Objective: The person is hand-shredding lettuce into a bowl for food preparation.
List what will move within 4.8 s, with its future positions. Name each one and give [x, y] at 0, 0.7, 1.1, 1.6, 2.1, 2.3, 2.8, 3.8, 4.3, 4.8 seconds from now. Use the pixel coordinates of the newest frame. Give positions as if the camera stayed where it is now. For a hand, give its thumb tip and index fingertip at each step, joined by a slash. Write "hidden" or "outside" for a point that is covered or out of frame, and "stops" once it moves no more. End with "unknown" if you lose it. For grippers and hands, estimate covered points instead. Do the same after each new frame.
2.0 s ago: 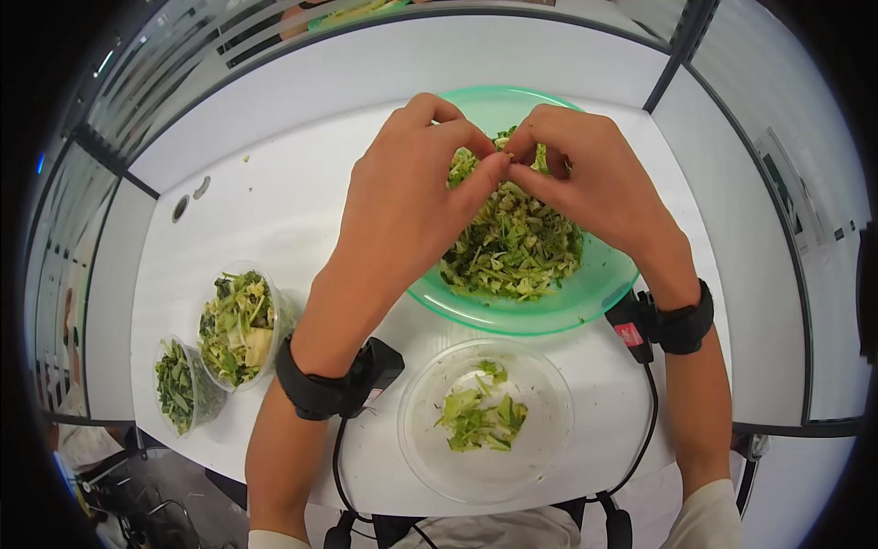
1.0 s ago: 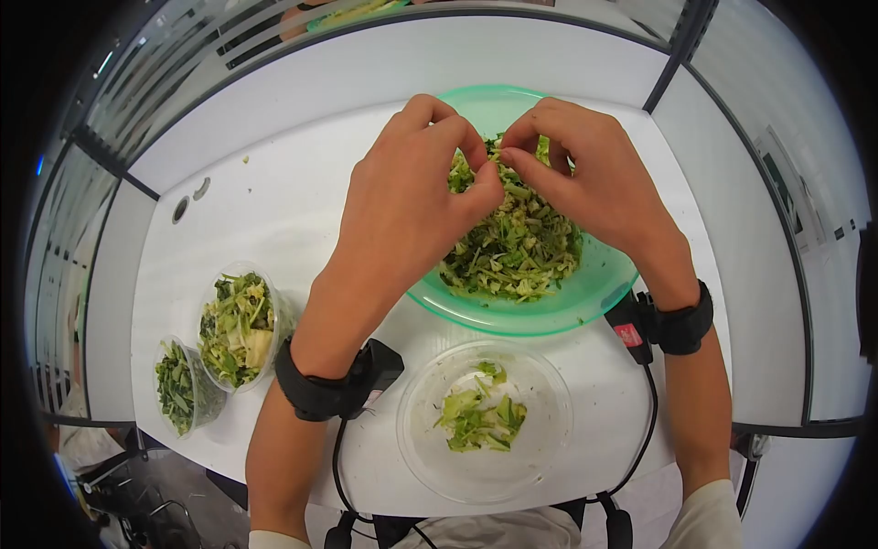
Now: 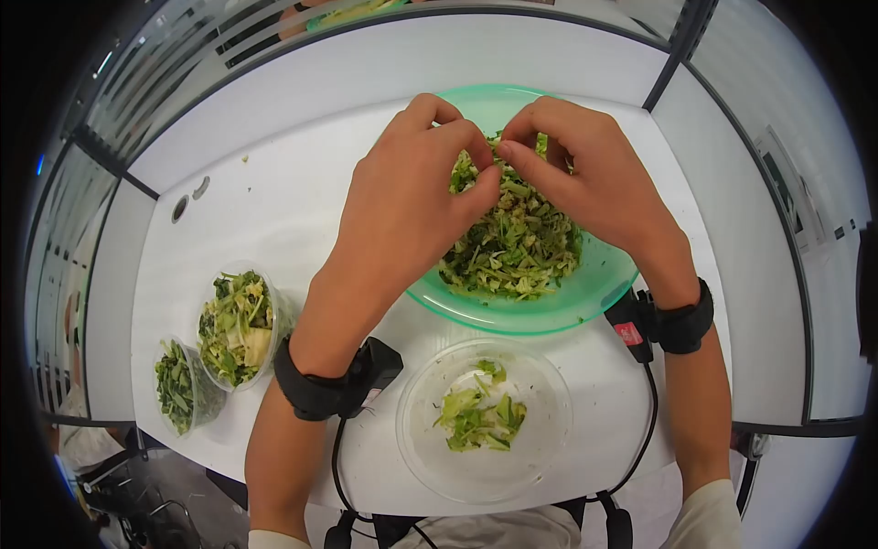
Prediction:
left hand: [482, 174]/[470, 164] [485, 170]/[484, 137] [483, 164]/[474, 147] stops

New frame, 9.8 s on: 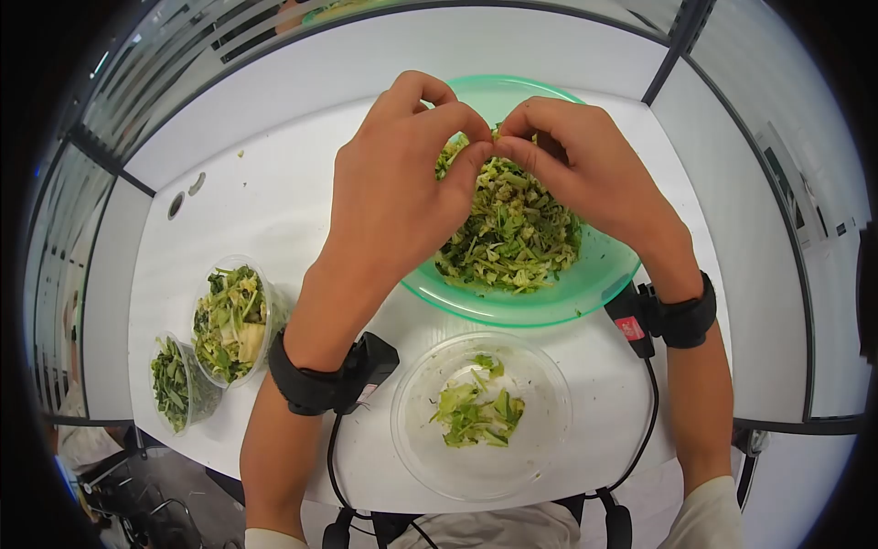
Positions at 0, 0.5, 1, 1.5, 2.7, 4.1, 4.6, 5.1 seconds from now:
small lettuce scrap: [494, 143] [488, 146] [480, 142] [497, 124] [496, 139] [485, 119] [486, 131] [495, 130]
left hand: [475, 148]/[471, 135] [472, 150]/[471, 142] [467, 144]/[471, 152] [480, 136]/[478, 108] [480, 152]/[472, 135] [472, 113]/[461, 130] [479, 117]/[466, 124] [477, 135]/[472, 122]
right hand: [500, 146]/[510, 146] [500, 156]/[510, 139] [489, 152]/[513, 143] [502, 130]/[504, 133] [499, 138]/[502, 145] [498, 129]/[501, 121] [488, 140]/[489, 149] [494, 127]/[493, 138]

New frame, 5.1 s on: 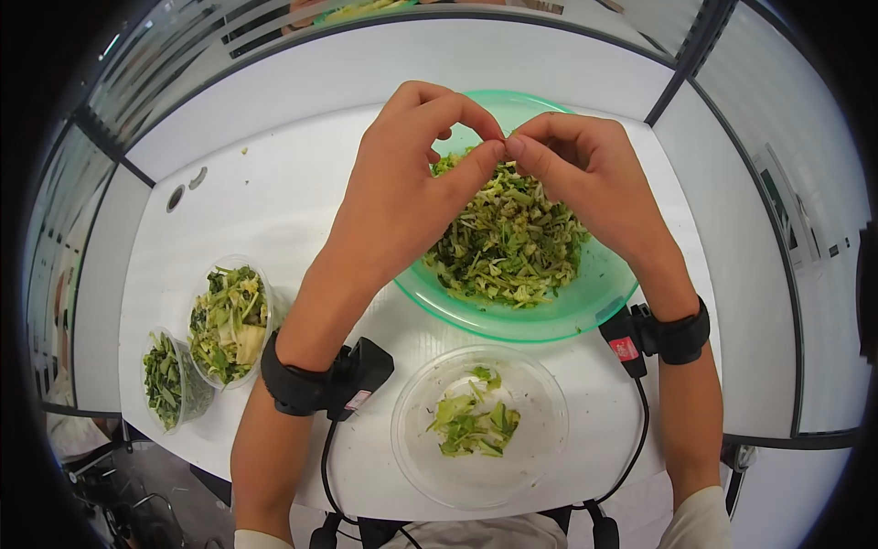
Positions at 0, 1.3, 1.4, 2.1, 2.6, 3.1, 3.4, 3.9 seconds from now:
left hand: [489, 150]/[484, 137] [479, 151]/[478, 157] [480, 151]/[476, 158] [497, 168]/[501, 136] [494, 151]/[486, 138] [493, 156]/[485, 139] [490, 160]/[479, 146] [483, 162]/[476, 155]
right hand: [506, 144]/[502, 154] [505, 163]/[515, 154] [504, 164]/[522, 160] [501, 154]/[517, 160] [516, 135]/[518, 159] [508, 146]/[511, 162] [508, 155]/[515, 159] [492, 163]/[527, 159]

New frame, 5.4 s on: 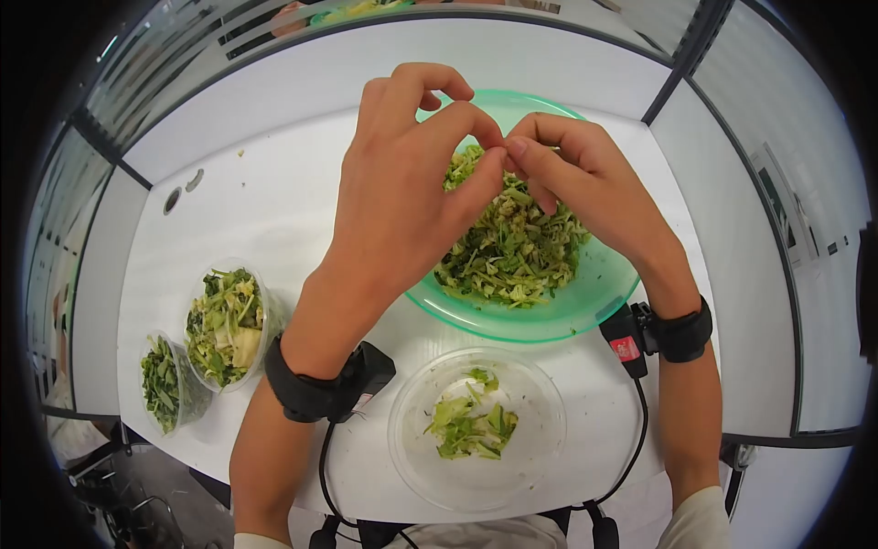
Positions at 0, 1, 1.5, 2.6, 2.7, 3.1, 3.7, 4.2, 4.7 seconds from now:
small lettuce scrap: [506, 150] [482, 155] [497, 141] [488, 147] [485, 145] [517, 129] hidden hidden hidden
thin lettuce shred: hidden hidden hidden hidden hidden hidden hidden [478, 181] [496, 155]
left hand: [483, 160]/[483, 144] [478, 155]/[468, 165] [480, 145]/[472, 135] [472, 144]/[467, 167] [471, 147]/[468, 170] [463, 151]/[439, 165] [415, 206]/[423, 200] [446, 182]/[448, 165] [456, 153]/[473, 144]
right hand: [508, 147]/[505, 174] [496, 157]/[506, 155] [501, 146]/[506, 140] [511, 152]/[508, 141] [509, 151]/[503, 141] [535, 139]/[521, 119] [502, 192]/[490, 178] [491, 185]/[491, 182] [500, 156]/[497, 170]

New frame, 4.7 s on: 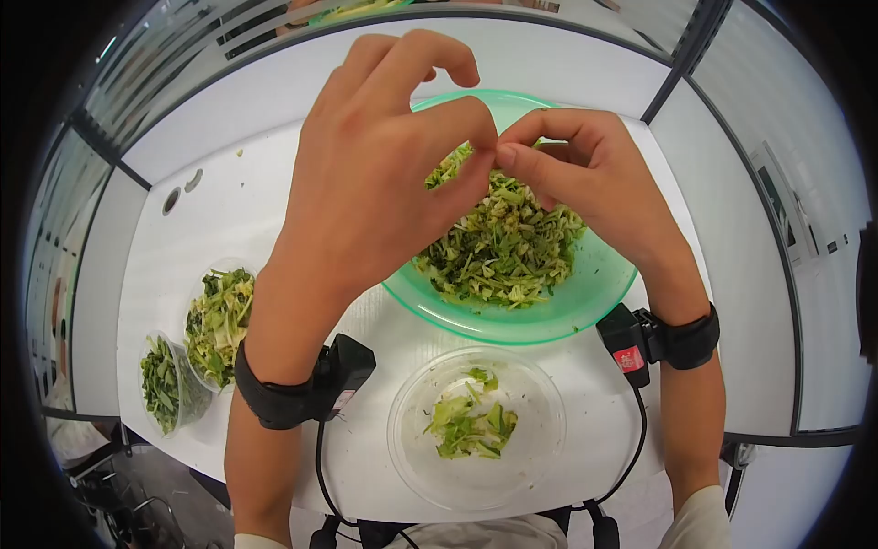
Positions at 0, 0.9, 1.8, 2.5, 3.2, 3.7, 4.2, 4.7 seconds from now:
thin lettuce shred: [495, 154] [512, 136] hidden hidden hidden hidden hidden hidden
pale lettuce shred: hidden hidden [477, 183] [490, 170] [495, 159] [497, 161] [488, 165] [496, 161]
left hand: [455, 151]/[472, 143] [425, 151]/[424, 155] [451, 188]/[447, 177] [454, 174]/[467, 160] [452, 162]/[465, 153] [462, 163]/[467, 155] [465, 173]/[464, 159] [456, 167]/[464, 154]
right hand: [499, 155]/[496, 169] [532, 140]/[519, 118] [487, 180]/[499, 182] [499, 171]/[504, 179] [504, 160]/[503, 177] [505, 176]/[510, 177] [498, 175]/[502, 169] [509, 172]/[516, 169]

